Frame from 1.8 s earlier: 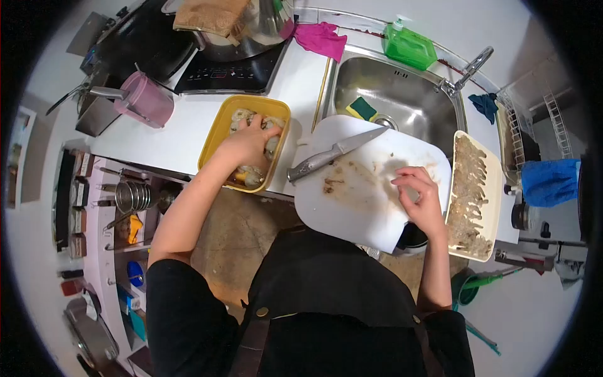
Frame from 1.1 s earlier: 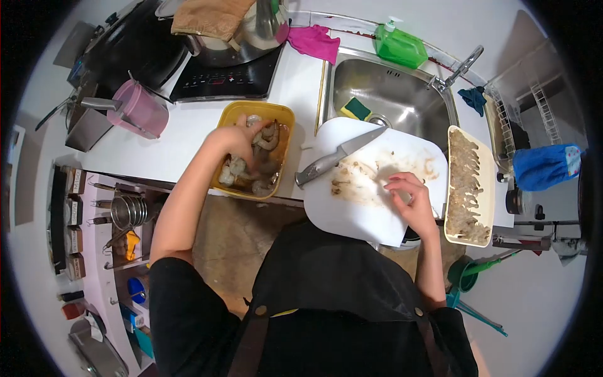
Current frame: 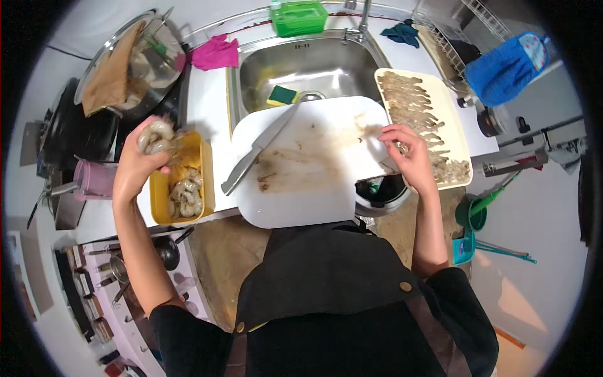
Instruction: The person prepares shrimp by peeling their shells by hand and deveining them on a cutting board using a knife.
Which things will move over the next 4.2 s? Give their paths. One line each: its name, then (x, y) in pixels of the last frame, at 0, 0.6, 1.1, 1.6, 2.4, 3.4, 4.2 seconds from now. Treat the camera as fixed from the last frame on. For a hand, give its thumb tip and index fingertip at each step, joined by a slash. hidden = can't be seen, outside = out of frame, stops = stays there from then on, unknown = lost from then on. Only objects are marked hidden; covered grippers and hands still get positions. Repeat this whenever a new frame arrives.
steel kitchen knife: (258, 147) (258, 147) (258, 147) (268, 135) (253, 194) (256, 183) (267, 189)
handful of raw shrimp: (158, 139) (368, 131) (349, 126) stops
single raw shrimp: hidden hidden hidden (328, 147) (341, 150) (339, 153) (316, 176)
left hand: (168, 154)/(170, 133) (358, 136)/(366, 117) (158, 187)/(159, 177) (257, 167)/(256, 143) (239, 216)/(243, 198) (250, 213)/(249, 196) (257, 217)/(257, 199)
right hand: (389, 145)/(382, 139) (395, 150)/(389, 141) (364, 140)/(365, 132) (347, 142)/(339, 136) (356, 154)/(350, 146) (352, 157)/(346, 149) (333, 144)/(320, 124)

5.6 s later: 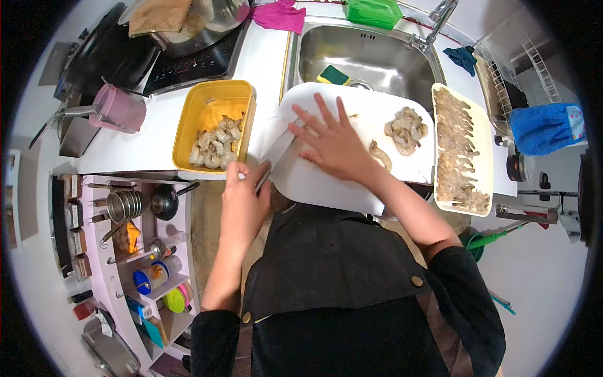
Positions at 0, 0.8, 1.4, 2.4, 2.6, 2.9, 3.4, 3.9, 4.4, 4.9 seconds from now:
steel kitchen knife: (274, 154) (320, 162) (333, 157) (334, 155) (330, 159) (315, 171) (334, 152) (310, 165) (338, 152) (322, 167)
single raw shrimp: (380, 156) (384, 150) (387, 146) (371, 149) (372, 149) (371, 146) stops
left hand: (265, 184)/(267, 162) (299, 189)/(305, 168) (314, 185)/(322, 162) (311, 175)/(328, 152) (310, 182)/(323, 157) (293, 194)/(307, 168) (315, 170)/(333, 145) (287, 183)/(305, 161) (318, 171)/(333, 147) (305, 186)/(318, 160)
right hand: (298, 154)/(291, 126) (367, 152)/(374, 130) (380, 152)/(381, 147) (355, 151)/(356, 145) stops

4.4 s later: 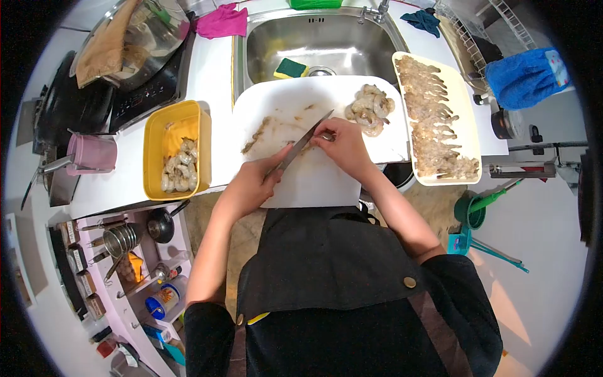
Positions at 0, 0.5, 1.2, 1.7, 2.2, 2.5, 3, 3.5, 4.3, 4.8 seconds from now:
steel kitchen knife: (296, 150) (283, 169) (283, 91) (277, 102) stops
single raw shrimp: (318, 139) (317, 139) (306, 140) (319, 152) (322, 153) (323, 152) (312, 156) (310, 153) (305, 155) (303, 156)
left hand: (278, 175)/(289, 146) (269, 193)/(277, 163) (267, 112)/(285, 93) (303, 152)/(308, 140) (315, 156)/(317, 151) (315, 155)/(316, 153) (300, 158)/(303, 153) (296, 159)/(298, 156) (287, 166)/(292, 153) (283, 165)/(286, 153)
right hand: (315, 142)/(318, 135) (314, 142)/(316, 134) (296, 147)/(295, 144) (327, 155)/(325, 150) (326, 156)/(329, 151) (325, 156)/(329, 150) (312, 159)/(313, 153) (308, 161)/(308, 156) (300, 164)/(297, 159) (298, 161)/(295, 157)

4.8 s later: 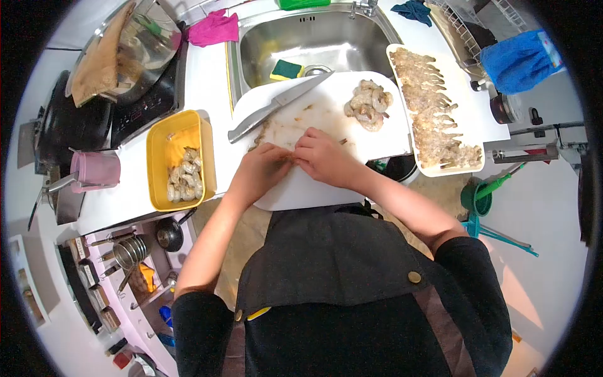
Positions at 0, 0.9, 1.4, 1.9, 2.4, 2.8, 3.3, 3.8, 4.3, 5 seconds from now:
single raw shrimp: (305, 156) hidden hidden hidden hidden hidden hidden (314, 145) (316, 145) hidden
left hand: (286, 167)/(288, 155) (290, 168)/(287, 164) (290, 157)/(283, 152) (284, 150)/(277, 150) (268, 161)/(264, 161) (261, 170)/(263, 159) (288, 159)/(288, 155) (284, 156)/(281, 148) (289, 158)/(286, 151) (315, 165)/(297, 157)
right hand: (301, 162)/(298, 158) (295, 160)/(297, 156) (291, 164)/(295, 154) (286, 155)/(287, 145) (272, 176)/(270, 167) (271, 169)/(263, 163) (305, 164)/(301, 157) (292, 162)/(296, 155) (294, 159)/(297, 153) (304, 156)/(309, 153)

